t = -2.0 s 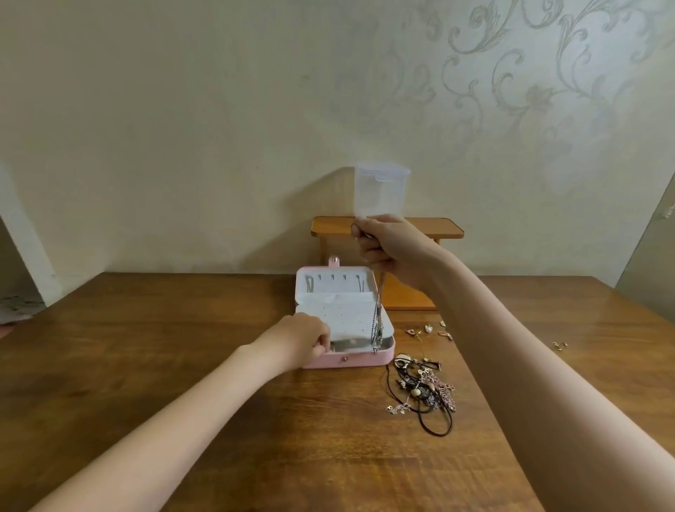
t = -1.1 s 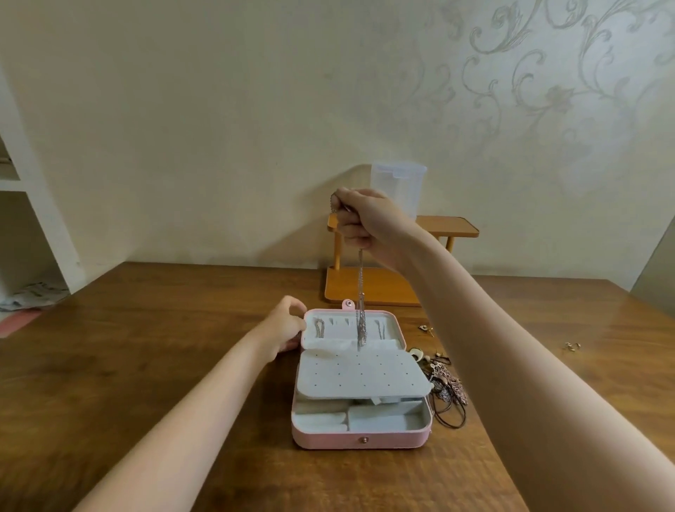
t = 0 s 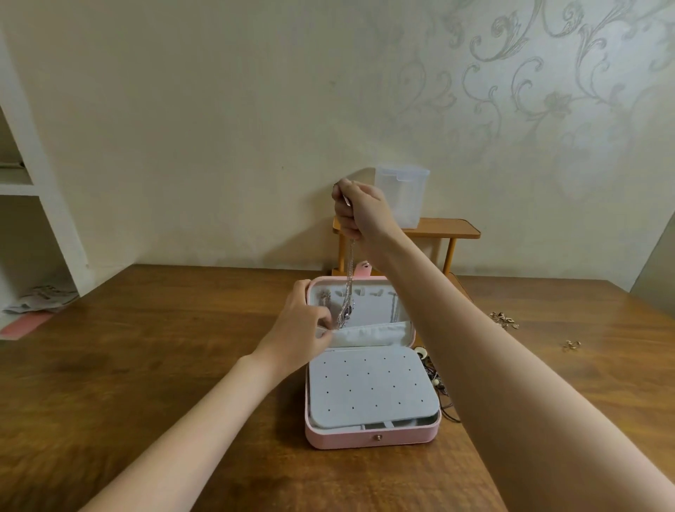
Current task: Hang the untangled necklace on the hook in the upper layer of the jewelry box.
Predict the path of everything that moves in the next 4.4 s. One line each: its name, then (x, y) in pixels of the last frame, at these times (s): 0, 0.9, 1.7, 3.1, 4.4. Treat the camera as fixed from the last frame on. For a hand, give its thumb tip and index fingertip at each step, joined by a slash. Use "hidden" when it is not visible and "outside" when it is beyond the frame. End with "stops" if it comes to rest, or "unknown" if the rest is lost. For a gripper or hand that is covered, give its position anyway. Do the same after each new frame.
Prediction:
pink jewelry box: (370, 366) (379, 379) (384, 387) (389, 381) (386, 379)
silver chain necklace: (348, 280) (356, 292) (357, 318) (377, 303) (398, 313)
left hand: (332, 328)/(331, 326) (340, 320)/(330, 330) (354, 329)/(351, 302) (379, 312)/(372, 301) (398, 305)/(393, 299)
right hand: (342, 187)/(338, 199) (357, 212)/(351, 227) (336, 294)/(346, 301) (338, 246)/(328, 259) (396, 317)/(403, 310)

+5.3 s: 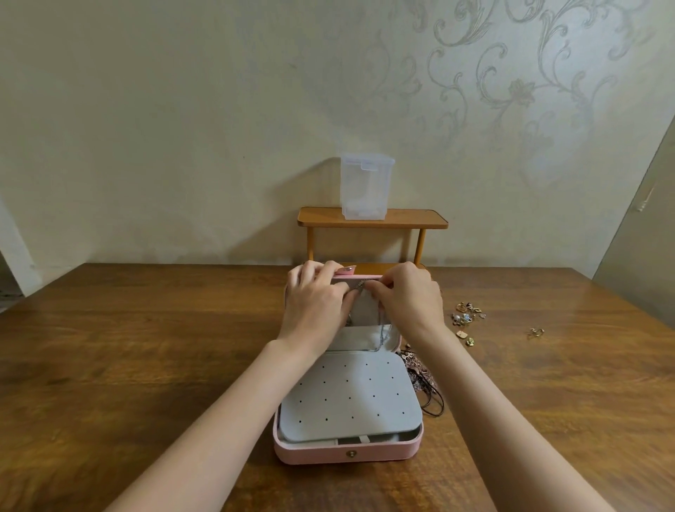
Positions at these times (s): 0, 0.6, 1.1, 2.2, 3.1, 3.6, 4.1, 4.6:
silver chain necklace: (373, 303) (371, 299) (365, 313) (365, 301) (367, 304) (362, 309) (361, 315) (358, 315)
left hand: (349, 298)/(343, 296) (353, 321)/(352, 296) (363, 302)/(367, 290) (354, 302)/(341, 300) (351, 299)/(343, 299) (346, 299)/(343, 296) (348, 301)/(345, 294) (351, 303)/(345, 295)
right hand: (366, 274)/(377, 290) (373, 300)/(388, 307) (356, 295)/(360, 309) (375, 284)/(384, 306) (378, 298)/(393, 311) (372, 293)/(368, 294) (374, 319)/(371, 314) (361, 332)/(365, 318)

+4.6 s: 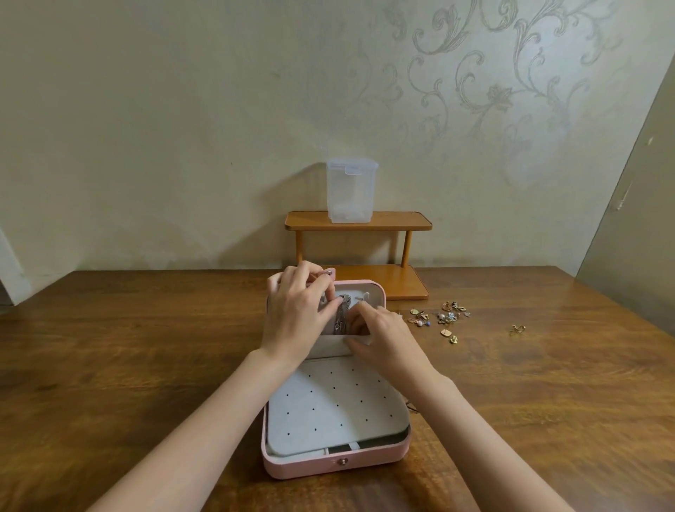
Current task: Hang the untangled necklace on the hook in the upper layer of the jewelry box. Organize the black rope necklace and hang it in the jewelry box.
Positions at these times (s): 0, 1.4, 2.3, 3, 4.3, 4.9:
pink jewelry box: (334, 382) (319, 394) stops
silver chain necklace: (342, 316) (329, 338) stops
black rope necklace with pendant: (410, 405) (410, 405) (410, 405) (420, 391) (406, 278) (405, 241)
left hand: (335, 304)/(329, 297) (308, 327)/(316, 329) (397, 378)/(390, 386) (378, 329)/(387, 333) (427, 224)/(445, 231) (382, 191)/(389, 211)
right hand: (345, 332)/(349, 318) (344, 342)/(365, 353) (420, 369)/(425, 366) (386, 366)/(390, 360) (446, 251)/(450, 260) (476, 316)/(464, 317)

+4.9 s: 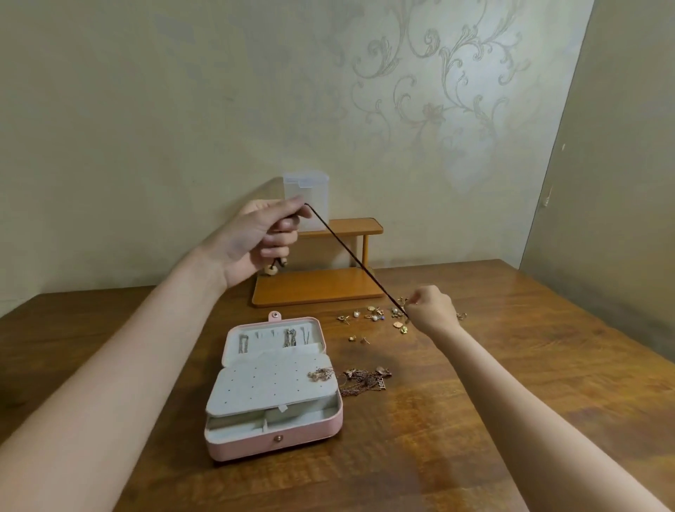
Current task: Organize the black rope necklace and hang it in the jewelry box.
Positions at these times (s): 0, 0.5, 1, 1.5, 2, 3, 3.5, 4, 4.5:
black rope necklace with pendant: (343, 245) (356, 299) (361, 270) (355, 306) (333, 305) (330, 257) (323, 261) (311, 266) (324, 231)
left hand: (310, 204)/(318, 220) (352, 264)/(357, 284) (311, 265)/(323, 266) (330, 264)/(333, 264) (321, 269)/(327, 267) (312, 173)/(323, 177) (307, 170)/(319, 183) (326, 153)/(337, 182) (326, 221)/(331, 245)
right hand: (414, 307)/(406, 308) (381, 337)/(370, 330) (366, 254)/(354, 262) (330, 266)/(318, 273) (338, 248)/(328, 247) (327, 190)/(321, 181) (332, 195)/(322, 196) (322, 187)/(322, 185) (405, 170)/(404, 155)

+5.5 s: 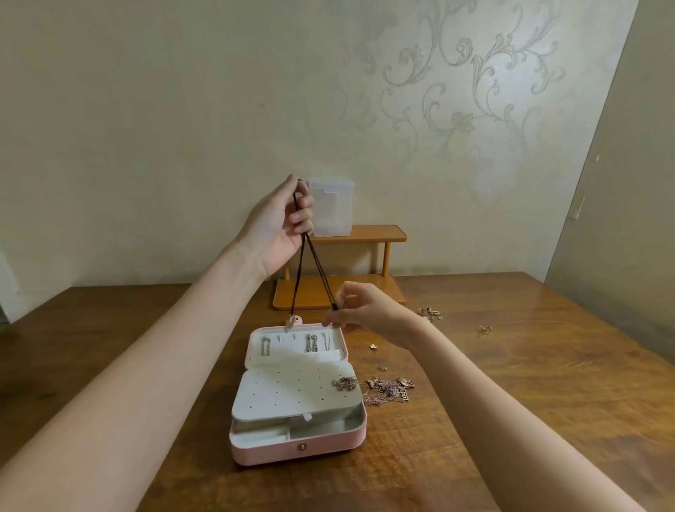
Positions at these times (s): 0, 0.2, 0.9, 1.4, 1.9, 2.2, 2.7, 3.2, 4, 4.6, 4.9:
black rope necklace with pendant: (307, 253) (301, 261) (312, 277) (300, 282) (300, 288) (298, 284) (295, 291) (284, 298) (289, 312) (289, 304) (289, 307)
left hand: (296, 176)/(304, 192) (314, 189)/(317, 205) (268, 340)/(257, 323) (264, 306)/(278, 314) (291, 346)/(281, 344) (309, 344)/(284, 338) (296, 333)/(281, 345) (293, 309)/(285, 303) (285, 317)/(281, 310) (281, 311)/(277, 309) (279, 315)/(278, 315)
right hand: (330, 316)/(335, 309) (331, 279)/(328, 274) (303, 241)/(295, 257) (297, 241)/(288, 255) (298, 242)/(285, 256) (297, 238)/(285, 252) (295, 244)/(282, 260) (282, 266)/(281, 291) (292, 304)/(300, 316) (295, 292)/(307, 308) (298, 298)/(311, 318)

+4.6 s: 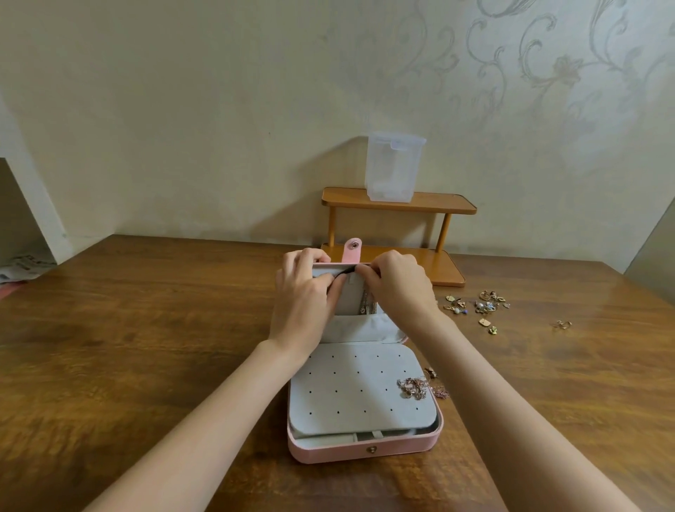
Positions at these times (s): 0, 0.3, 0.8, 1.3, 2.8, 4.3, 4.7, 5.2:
pink jewelry box: (361, 368) (361, 369) (360, 370) (361, 368) (362, 371) (362, 380) (360, 380) (367, 390)
black rope necklace with pendant: (347, 274) (347, 277) (347, 290) (347, 281) (356, 290) (353, 306) (351, 309) (345, 327)
left hand: (338, 281)/(333, 279) (334, 285)/(333, 285) (344, 299)/(344, 291) (345, 283)/(343, 275) (345, 278)/(342, 271) (339, 318)/(342, 322) (338, 323)/(336, 321) (345, 338)/(337, 339)
right hand: (355, 261)/(368, 280) (358, 268)/(373, 293) (369, 300)/(359, 291) (354, 268)/(359, 285) (370, 295)/(371, 297) (358, 314)/(365, 310) (366, 317)/(361, 326) (368, 336)/(351, 336)

